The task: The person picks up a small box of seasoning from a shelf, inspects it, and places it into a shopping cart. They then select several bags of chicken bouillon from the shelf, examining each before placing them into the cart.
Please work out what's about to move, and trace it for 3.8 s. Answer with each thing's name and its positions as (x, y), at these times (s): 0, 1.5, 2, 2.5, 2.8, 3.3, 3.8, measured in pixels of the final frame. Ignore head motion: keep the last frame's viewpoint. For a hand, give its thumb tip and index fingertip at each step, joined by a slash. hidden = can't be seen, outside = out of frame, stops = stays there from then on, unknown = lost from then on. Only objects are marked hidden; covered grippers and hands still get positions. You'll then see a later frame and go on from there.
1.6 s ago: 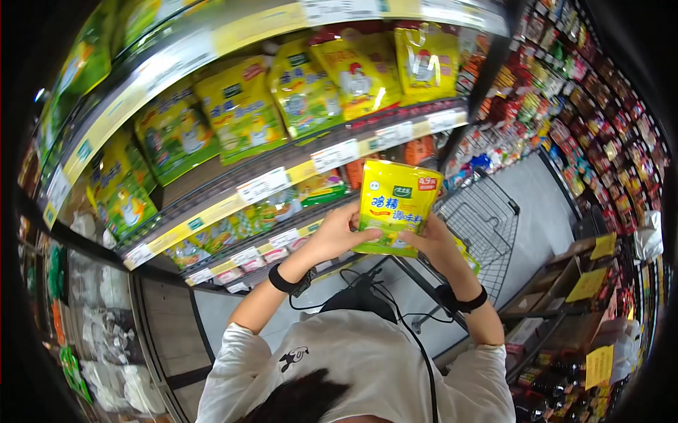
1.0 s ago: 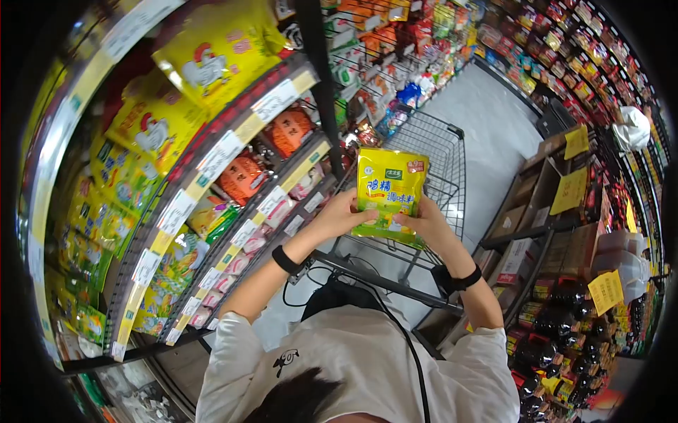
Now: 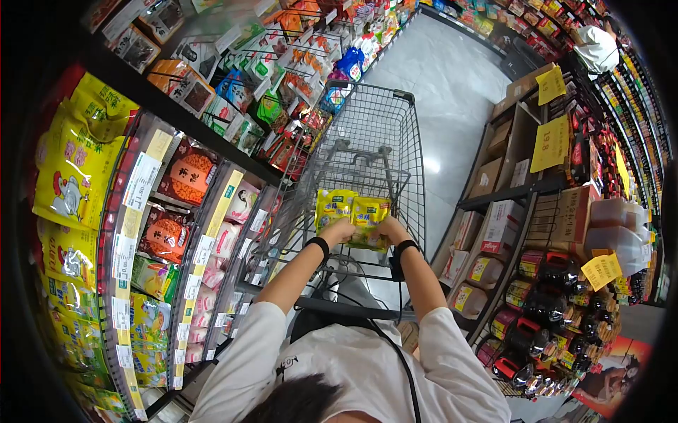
yellow spouted bouillon pouch with checkered top: hidden (160, 314) (160, 314) (160, 314) (160, 314) (166, 320) (173, 336)
left hand: (354, 229)/(358, 228) (190, 378)/(188, 366) (183, 404)/(180, 393) (178, 420)/(175, 411) (160, 402)/(158, 393) (146, 345)/(143, 339) (158, 363)/(153, 358)
right hand: (371, 236)/(375, 227) (374, 221)/(381, 213) (281, 269)/(295, 265) (189, 348)/(195, 345) (167, 331)/(169, 325) (154, 315)/(150, 304) (161, 343)/(158, 336)

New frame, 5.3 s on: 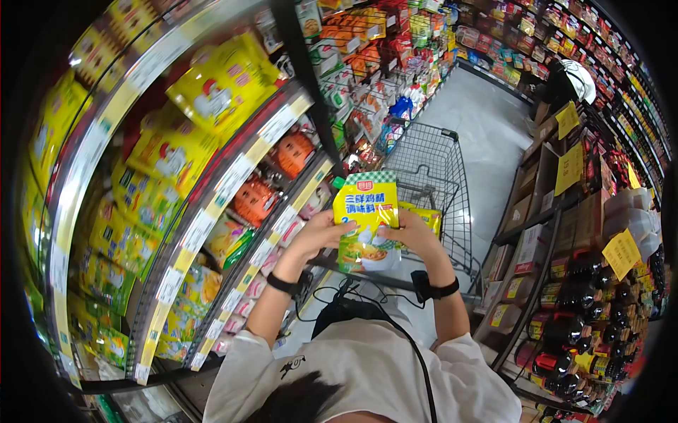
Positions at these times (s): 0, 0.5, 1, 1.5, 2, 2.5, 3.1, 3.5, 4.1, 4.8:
yellow spouted bouillon pouch with checkered top: (367, 222) (403, 217) (397, 229) (397, 227) (403, 219) (395, 224) stops
left hand: (354, 226)/(357, 224) (399, 217)/(389, 219) (394, 232)/(388, 228) (388, 234)/(384, 229) (400, 213)/(397, 214) (269, 286)/(268, 276) (208, 353)/(210, 346) (189, 327)/(187, 319) (181, 298)/(181, 294) (186, 296)/(182, 290)
right hand: (380, 232)/(379, 224) (414, 218)/(416, 223) (404, 229)/(410, 232) (407, 223)/(415, 220) (420, 207)/(424, 210) (381, 237)/(380, 229) (244, 317)/(237, 306) (210, 315)/(206, 305) (200, 276)/(199, 263) (197, 284)/(200, 263)

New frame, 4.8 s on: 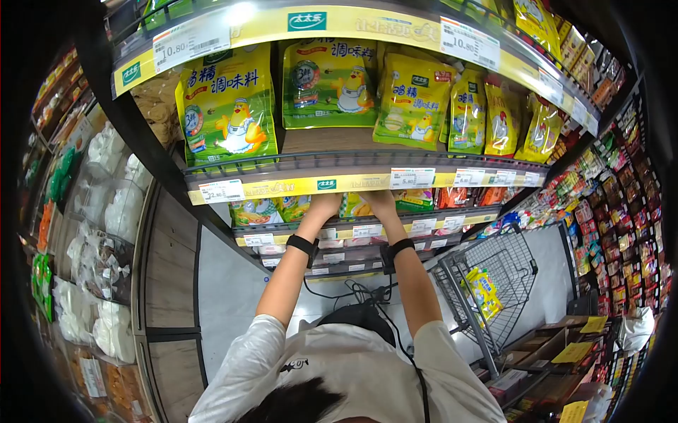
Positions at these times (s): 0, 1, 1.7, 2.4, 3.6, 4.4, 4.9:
yellow reduced-salt bouillon pouch: (357, 204) (364, 202) (364, 202) (361, 203) (455, 315) (554, 270) (503, 300)
left hand: (342, 187)/(340, 179) (343, 205)/(335, 209) (343, 205)/(335, 207) (348, 213)/(335, 215) (435, 294)/(454, 288) (547, 278)/(545, 271) (496, 300)/(489, 294)
right hand: (355, 189)/(367, 177) (365, 205)/(387, 195) (369, 210)/(388, 197) (369, 214)/(385, 203) (468, 319)/(473, 301) (554, 284)/(551, 285) (507, 305)/(503, 310)

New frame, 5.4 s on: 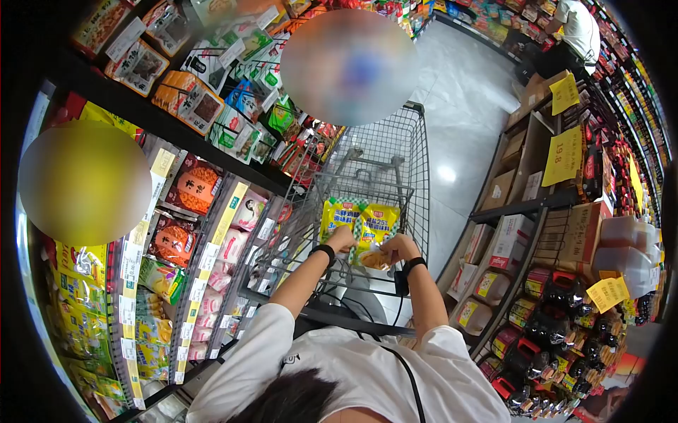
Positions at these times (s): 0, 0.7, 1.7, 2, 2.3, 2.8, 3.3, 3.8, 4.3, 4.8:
yellow reduced-salt bouillon pouch: (155, 329) (155, 329) (155, 329) (155, 329) (155, 329) (155, 329) (160, 336) (163, 333) (160, 335) (164, 357)
left hand: (356, 244)/(350, 242) (242, 283)/(247, 269) (167, 399)/(168, 392) (175, 407)/(176, 401) (182, 412)/(183, 406) (159, 378)/(157, 370) (140, 350)/(139, 346) (142, 350)/(142, 347) (138, 351)/(138, 347) (146, 363)/(144, 354)
right hand: (380, 246)/(385, 252) (383, 245)/(390, 248) (220, 326)/(225, 320) (205, 353)/(206, 345) (194, 358)/(194, 352) (162, 356)/(162, 350) (142, 325)/(139, 316) (149, 314)/(146, 304) (150, 319)/(148, 306) (166, 354)/(163, 343)

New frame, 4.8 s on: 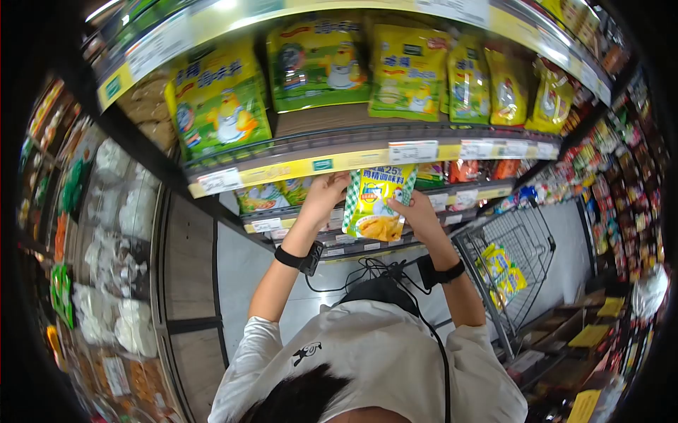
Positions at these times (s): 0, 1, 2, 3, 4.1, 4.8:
yellow reduced-salt bouillon pouch: (378, 201) (542, 242) (498, 267) stops
left hand: (349, 178)/(353, 170) (538, 234)/(538, 221) (496, 256)/(491, 254) (541, 237)/(537, 236) (319, 199)/(322, 193) (325, 182)/(325, 176)
right hand: (389, 203)/(389, 193) (550, 249)/(547, 248) (503, 273)/(503, 276) (536, 272)/(534, 280) (424, 212)/(433, 208) (367, 173)/(369, 162)

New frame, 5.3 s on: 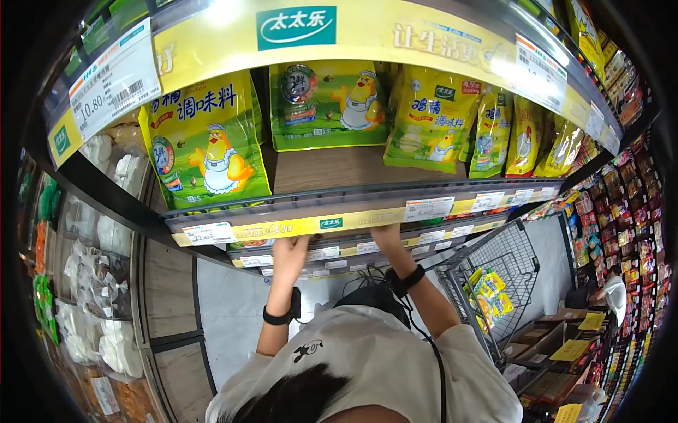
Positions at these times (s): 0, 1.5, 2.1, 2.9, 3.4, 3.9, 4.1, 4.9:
yellow spouted bouillon pouch with checkered top: hidden (315, 252) (322, 234) (334, 252) (359, 261) (404, 261) (441, 264) (538, 294)
left hand: (306, 229)/(303, 223) (295, 254)/(273, 237) (285, 240)/(264, 229) (317, 256)/(315, 251) (345, 280)/(345, 270) (386, 278)/(389, 269) (421, 279)/(425, 269) (529, 299)/(525, 295)
right hand: (365, 213)/(367, 204) (344, 246)/(332, 231) (343, 236)/(340, 228) (350, 248)/(343, 241) (371, 273)/(364, 266) (413, 278)/(407, 271) (448, 284)/(444, 278) (539, 305)/(537, 303)

